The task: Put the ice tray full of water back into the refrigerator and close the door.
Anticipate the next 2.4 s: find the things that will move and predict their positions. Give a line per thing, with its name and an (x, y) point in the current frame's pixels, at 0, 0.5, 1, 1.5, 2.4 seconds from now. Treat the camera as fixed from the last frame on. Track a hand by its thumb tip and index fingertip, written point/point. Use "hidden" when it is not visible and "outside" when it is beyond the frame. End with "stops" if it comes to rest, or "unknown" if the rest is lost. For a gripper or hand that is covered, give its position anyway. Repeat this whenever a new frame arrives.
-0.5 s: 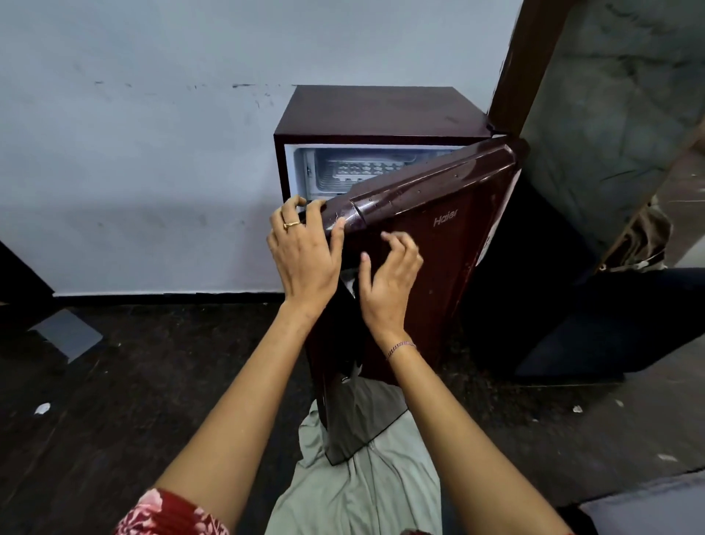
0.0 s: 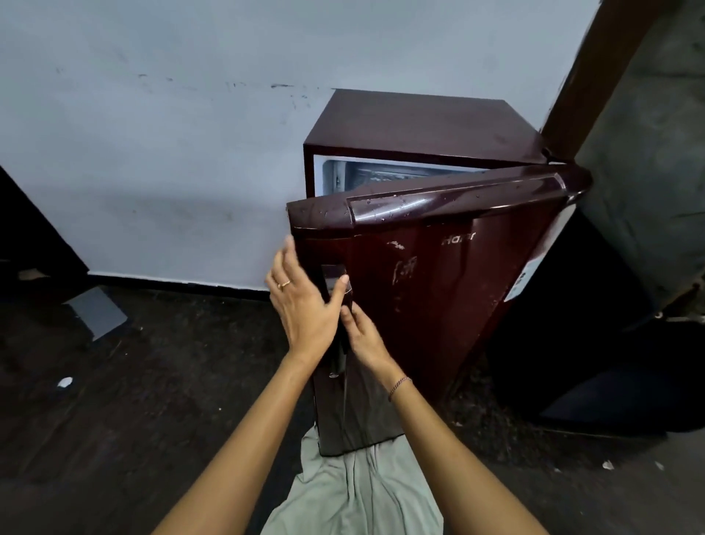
maroon refrigerator door: (416, 296) (412, 278) (405, 256) stops
left hand: (345, 276)/(291, 240) (338, 286)/(330, 272) (325, 256)/(324, 244) (323, 243)/(324, 232) (320, 239)/(317, 231)
right hand: (335, 301)/(333, 297) (322, 314)/(322, 305) (311, 277)/(317, 273) (311, 265)/(317, 259) (311, 264)/(321, 261)

